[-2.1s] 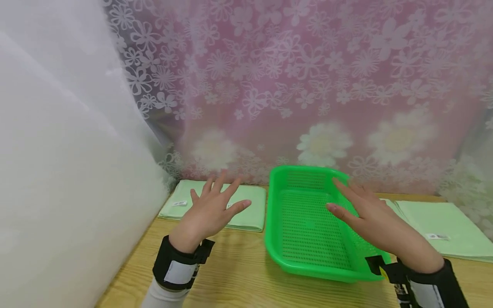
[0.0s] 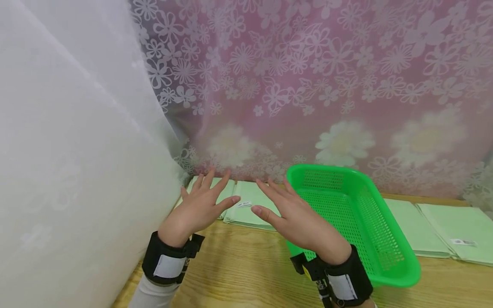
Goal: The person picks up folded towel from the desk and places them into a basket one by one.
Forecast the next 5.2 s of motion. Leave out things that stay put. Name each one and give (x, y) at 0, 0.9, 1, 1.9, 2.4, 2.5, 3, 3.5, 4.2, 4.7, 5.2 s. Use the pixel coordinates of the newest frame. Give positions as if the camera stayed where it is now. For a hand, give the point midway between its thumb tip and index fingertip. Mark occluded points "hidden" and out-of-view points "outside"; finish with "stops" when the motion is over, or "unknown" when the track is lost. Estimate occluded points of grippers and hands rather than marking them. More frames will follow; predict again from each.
folded light green towel: (254, 204) (254, 204) (254, 204) (256, 202) (256, 203) (256, 203) (254, 208) (251, 211) (248, 230) (240, 257) (238, 269)
right hand: (258, 193) (247, 194) (246, 196) (255, 214) (255, 221) (255, 222) (252, 227) (249, 231) (245, 257) (244, 290) (249, 295)

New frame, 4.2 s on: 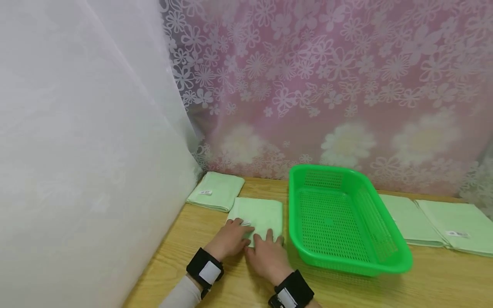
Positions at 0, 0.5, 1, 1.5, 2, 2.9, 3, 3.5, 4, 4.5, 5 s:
folded light green towel: (257, 221) (250, 245) (248, 254) (246, 254) (245, 254) (245, 253) (245, 253) (237, 241) (231, 220) (275, 206) (338, 199)
left hand: (254, 236) (251, 261) (248, 269) (230, 247) (235, 254) (232, 253) (233, 254) (224, 238) (216, 219) (258, 202) (315, 192)
right hand: (254, 241) (253, 267) (258, 271) (264, 255) (263, 255) (263, 255) (263, 254) (256, 238) (253, 215) (296, 204) (356, 198)

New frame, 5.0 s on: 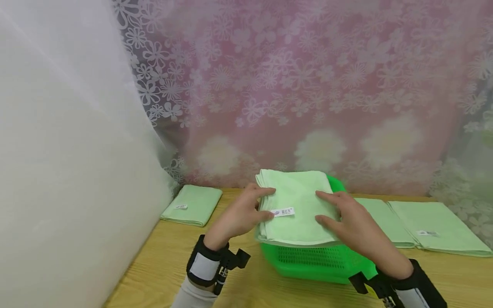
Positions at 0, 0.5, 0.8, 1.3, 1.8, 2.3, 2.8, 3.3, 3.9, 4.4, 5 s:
folded light green towel: (298, 206) (323, 205) (324, 206) (320, 211) (315, 225) (312, 235) (310, 239) (310, 241) (309, 241) (309, 240) (306, 235)
left hand: (278, 201) (304, 198) (305, 199) (303, 206) (299, 220) (297, 231) (296, 239) (290, 243) (299, 258) (300, 257) (297, 249)
right hand: (319, 205) (343, 201) (345, 202) (341, 209) (334, 223) (332, 237) (328, 242) (329, 242) (325, 255) (323, 252) (319, 246)

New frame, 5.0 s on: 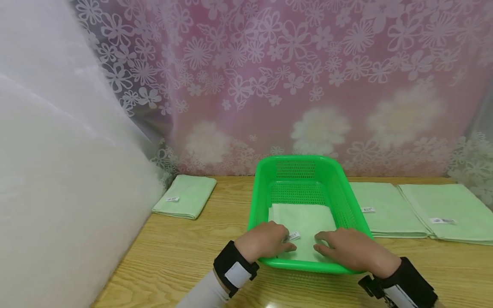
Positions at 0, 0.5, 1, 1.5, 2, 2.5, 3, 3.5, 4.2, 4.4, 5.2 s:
left hand: (291, 250) (297, 218) (275, 194) (270, 192) (249, 183) (201, 177) unknown
right hand: (316, 245) (319, 221) (351, 192) (346, 194) (314, 192) (249, 190) (164, 193) (165, 191) (173, 193) (177, 191) (188, 194)

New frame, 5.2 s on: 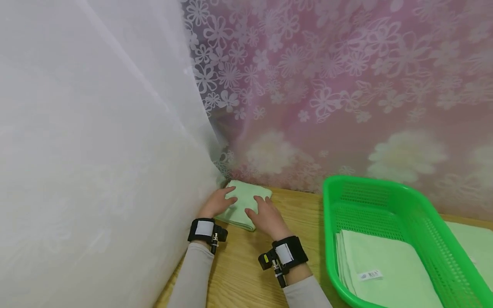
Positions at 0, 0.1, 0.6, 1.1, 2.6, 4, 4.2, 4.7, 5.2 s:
folded light green towel: (244, 204) (244, 204) (245, 203) (246, 206) (243, 213) (282, 194) (311, 198) (396, 209) (424, 214)
left hand: (239, 192) (239, 193) (237, 196) (233, 199) (236, 206) (270, 189) (296, 191) (374, 200) (398, 207)
right hand: (253, 203) (253, 202) (254, 203) (260, 209) (260, 209) (309, 187) (342, 191) (432, 205) (461, 209)

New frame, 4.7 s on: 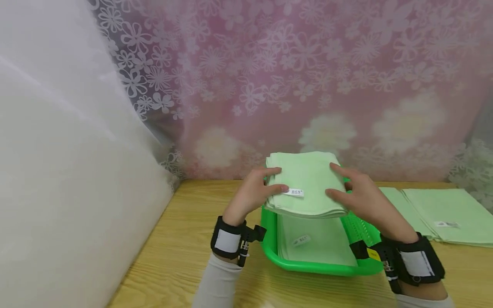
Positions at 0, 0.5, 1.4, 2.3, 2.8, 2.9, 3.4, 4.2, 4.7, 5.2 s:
folded light green towel: (305, 184) (326, 186) (326, 205) (321, 224) (318, 228) (317, 228) (315, 231) stops
left hand: (288, 179) (307, 183) (304, 198) (303, 221) (300, 230) (299, 231) (293, 238) (292, 237) (293, 241) (294, 241)
right hand: (330, 177) (352, 177) (356, 195) (343, 218) (339, 226) (338, 228) (338, 230) (340, 240) (342, 248) (343, 247)

